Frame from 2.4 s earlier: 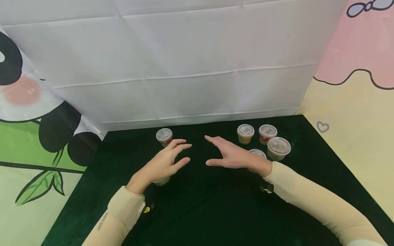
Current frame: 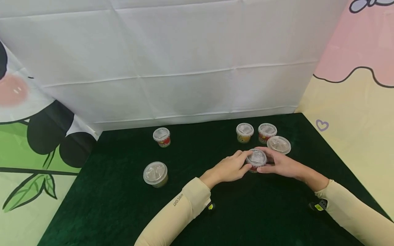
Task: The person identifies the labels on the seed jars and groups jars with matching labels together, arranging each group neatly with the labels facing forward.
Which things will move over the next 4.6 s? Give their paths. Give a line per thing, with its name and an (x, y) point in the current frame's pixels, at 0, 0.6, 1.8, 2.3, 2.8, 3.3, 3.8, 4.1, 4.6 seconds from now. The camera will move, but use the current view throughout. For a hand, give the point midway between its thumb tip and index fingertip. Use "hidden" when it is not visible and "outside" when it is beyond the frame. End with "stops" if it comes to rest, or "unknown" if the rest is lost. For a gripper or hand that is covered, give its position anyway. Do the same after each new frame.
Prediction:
small seed jar with red label: (256, 161) (254, 159) (222, 142) (210, 139) stops
left hand: (246, 158) (244, 157) (210, 136) (197, 129) (196, 130) (197, 131) (196, 132) (199, 133) (200, 133)
right hand: (250, 157) (249, 155) (222, 131) (212, 132) (209, 133) stops

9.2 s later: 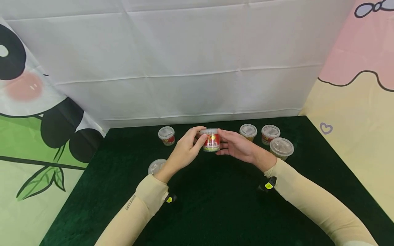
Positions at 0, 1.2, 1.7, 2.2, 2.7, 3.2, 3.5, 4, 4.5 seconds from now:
small seed jar with red label: (211, 140) (194, 133) (187, 133) (185, 134) (186, 135) (186, 134) (186, 134) (187, 134) (188, 138)
left hand: (200, 132) (186, 131) (179, 132) (176, 131) (175, 134) (176, 135) (175, 135) (175, 134) (191, 127)
right hand: (210, 132) (192, 130) (184, 131) (185, 130) (185, 130) (185, 131) (185, 131) (185, 132) (215, 123)

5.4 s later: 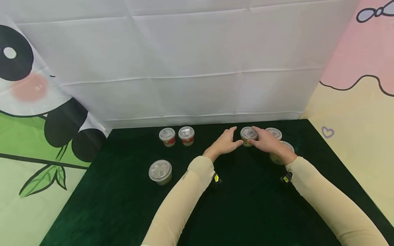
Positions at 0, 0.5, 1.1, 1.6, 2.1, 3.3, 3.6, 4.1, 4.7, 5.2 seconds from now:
small seed jar with yellow label: (248, 136) (247, 135) (248, 136) (247, 137) (243, 134) (232, 130) (226, 130) (219, 136) (215, 141) (215, 143)
left hand: (233, 133) (237, 135) (239, 135) (240, 137) (233, 132) (221, 122) (214, 120) (208, 126) (204, 131) (204, 133)
right hand: (244, 133) (245, 133) (245, 133) (245, 133) (241, 129) (235, 124) (230, 124) (222, 129) (216, 134) (216, 135)

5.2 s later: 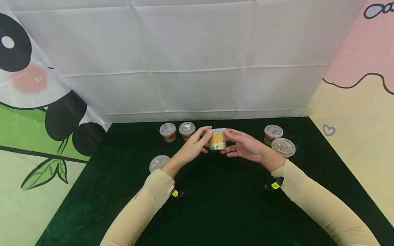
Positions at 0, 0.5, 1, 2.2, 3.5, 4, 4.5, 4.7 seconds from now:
small seed jar with yellow label: (217, 139) (218, 140) (216, 141) (215, 140) (208, 141) (200, 145) (192, 154) (189, 157)
left hand: (206, 130) (206, 130) (207, 131) (205, 131) (197, 131) (189, 135) (180, 147) (178, 151)
right hand: (218, 132) (218, 132) (216, 134) (216, 132) (210, 132) (202, 137) (193, 145) (189, 149)

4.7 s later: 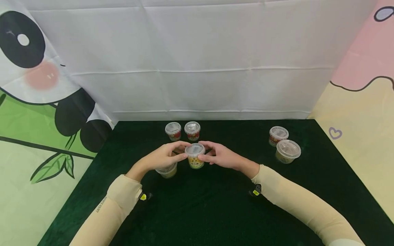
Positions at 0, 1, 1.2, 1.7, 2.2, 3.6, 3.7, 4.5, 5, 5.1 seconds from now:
small seed jar with yellow label: (196, 156) (190, 164) (190, 164) (191, 165) stops
left hand: (183, 150) (180, 161) (181, 162) (181, 162) (181, 163) (221, 149) (240, 151) (277, 155) (280, 158) (280, 158)
right hand: (194, 148) (188, 160) (188, 161) (188, 158) (188, 159) (235, 138) (258, 135) (289, 144) stops

